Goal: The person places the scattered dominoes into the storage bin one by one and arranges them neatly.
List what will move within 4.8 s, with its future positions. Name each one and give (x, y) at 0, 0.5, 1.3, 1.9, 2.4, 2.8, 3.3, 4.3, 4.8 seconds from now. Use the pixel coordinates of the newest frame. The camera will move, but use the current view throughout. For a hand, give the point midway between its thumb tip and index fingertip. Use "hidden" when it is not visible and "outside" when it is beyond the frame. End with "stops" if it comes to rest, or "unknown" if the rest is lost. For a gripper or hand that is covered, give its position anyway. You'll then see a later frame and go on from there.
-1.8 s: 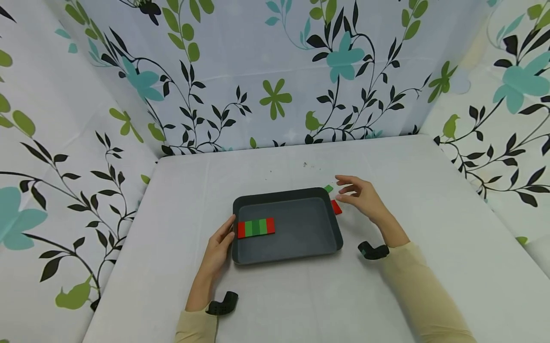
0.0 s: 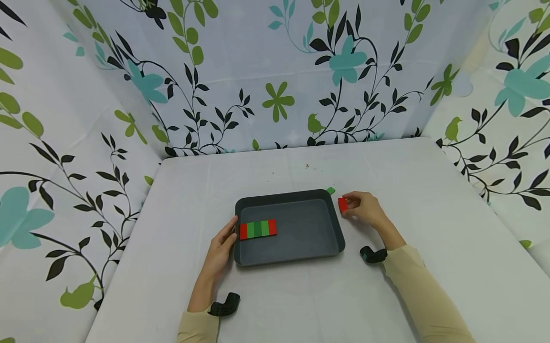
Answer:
red domino: (343, 205) (347, 192) (322, 196) (292, 211) (283, 219) (281, 223) stops
right hand: (338, 205) (342, 192) (316, 195) (288, 212) (279, 220) (277, 224) (276, 225) (281, 219) (333, 176)

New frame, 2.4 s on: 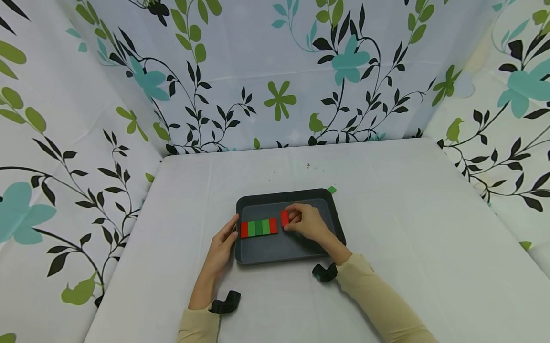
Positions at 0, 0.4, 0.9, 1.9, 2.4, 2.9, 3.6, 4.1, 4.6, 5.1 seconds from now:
light green domino: (332, 190) (332, 190) (332, 190) (332, 190) (332, 190) (333, 190) (333, 187) (333, 187) (335, 186) (342, 179)
right hand: (280, 219) (278, 223) (278, 224) (282, 218) (334, 176) (330, 187) (331, 186) (330, 188) (332, 186) (339, 180)

